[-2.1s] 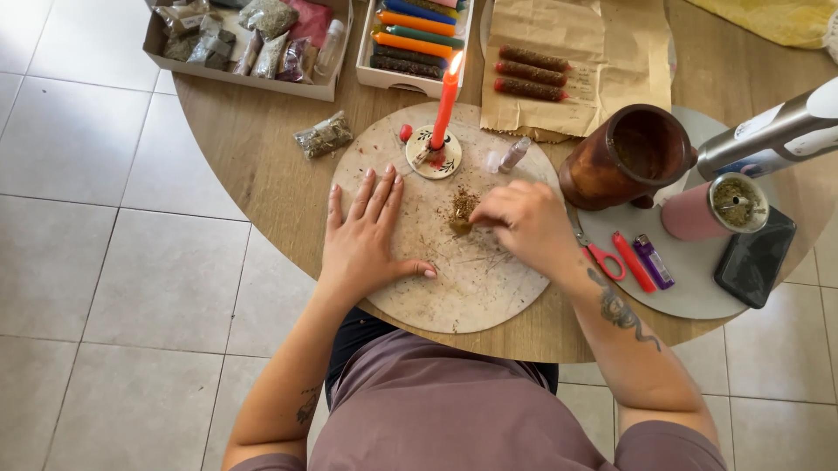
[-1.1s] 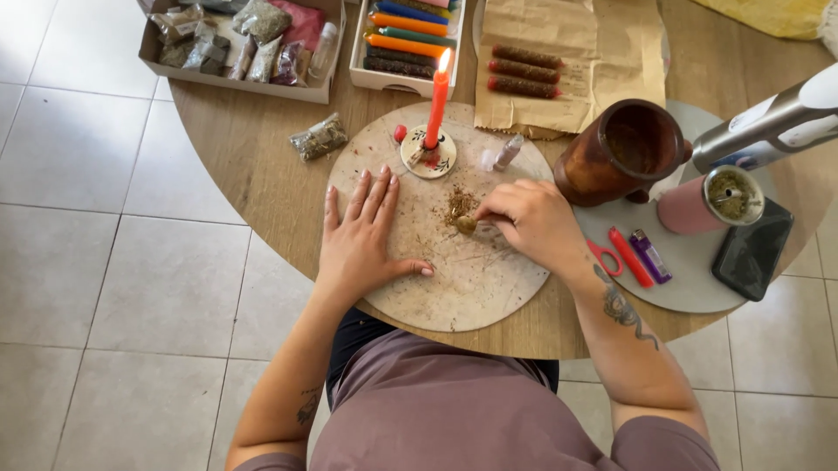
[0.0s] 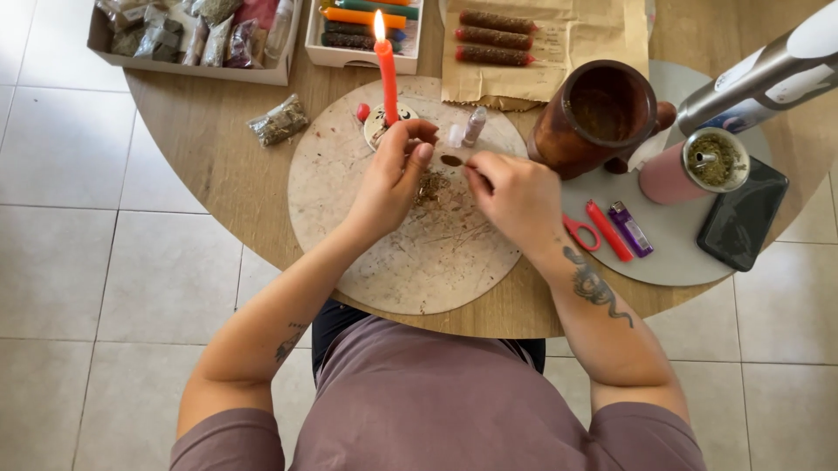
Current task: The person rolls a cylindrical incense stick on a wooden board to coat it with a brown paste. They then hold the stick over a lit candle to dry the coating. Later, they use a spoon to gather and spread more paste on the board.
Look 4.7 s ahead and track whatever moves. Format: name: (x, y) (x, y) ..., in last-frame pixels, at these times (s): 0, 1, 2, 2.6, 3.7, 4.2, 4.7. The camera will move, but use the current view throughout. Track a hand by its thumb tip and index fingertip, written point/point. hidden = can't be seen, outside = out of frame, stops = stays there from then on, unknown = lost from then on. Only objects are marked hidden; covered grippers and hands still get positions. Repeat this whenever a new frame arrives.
small brass spoon: (456, 161) (449, 161) (435, 187) (444, 183) (475, 167) stops
left hand: (428, 148)/(434, 130) (408, 147)/(425, 136) (408, 144)/(429, 131) (417, 151)/(441, 142) (451, 201)/(456, 199) (443, 195)/(446, 191) (449, 186)/(446, 179)
right hand: (465, 174)/(468, 171) (460, 190)/(458, 183) (450, 207)/(449, 198) (455, 206)/(458, 202) (487, 181)/(494, 179) stops

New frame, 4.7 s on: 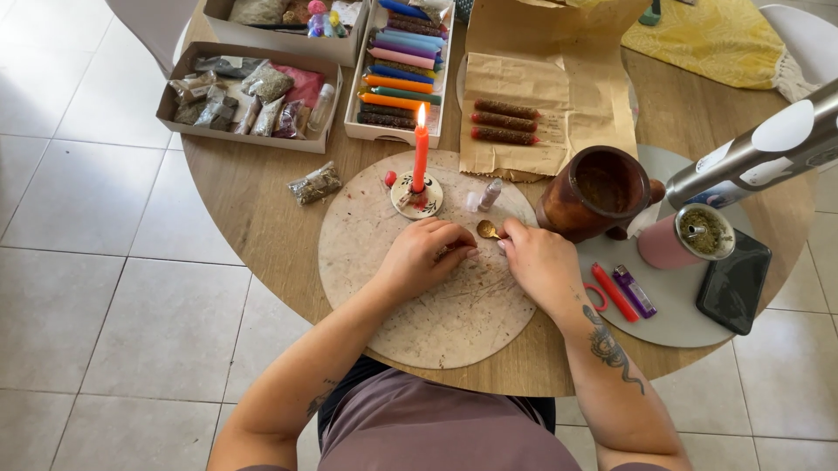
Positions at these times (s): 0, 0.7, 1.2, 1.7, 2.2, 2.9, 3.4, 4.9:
left hand: (474, 251)/(471, 244) (474, 252)/(471, 244) (473, 252)/(470, 244) (473, 252)/(470, 245) (474, 253)/(471, 245) (473, 251)/(471, 244) (473, 252)/(471, 244) (419, 250)/(414, 232)
right hand: (505, 245)/(508, 242) (504, 245)/(508, 241) (505, 245)/(508, 241) (504, 244)/(508, 241) (505, 245)/(508, 242) (505, 245)/(508, 242) (504, 246)/(509, 241) (490, 238)/(487, 236)

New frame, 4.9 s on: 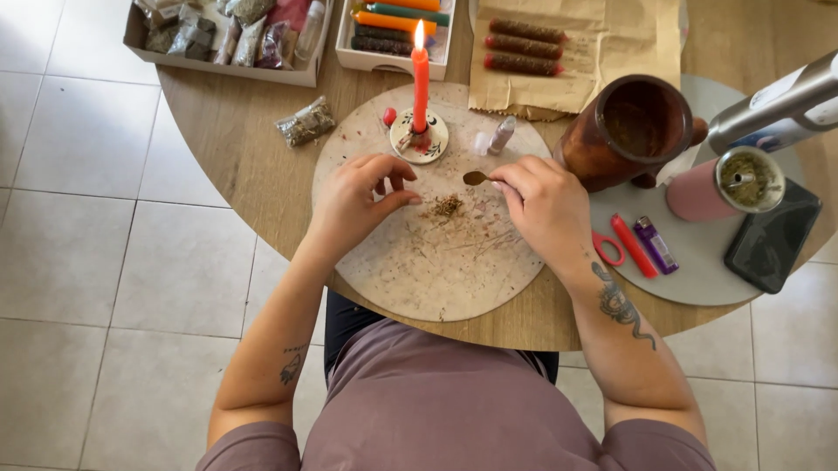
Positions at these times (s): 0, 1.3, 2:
left hand: (418, 198)/(412, 178) (453, 224)/(441, 187) (444, 209)/(421, 182)
right hand: (498, 185)/(495, 182) (493, 195)/(488, 193) (483, 187)/(476, 182)

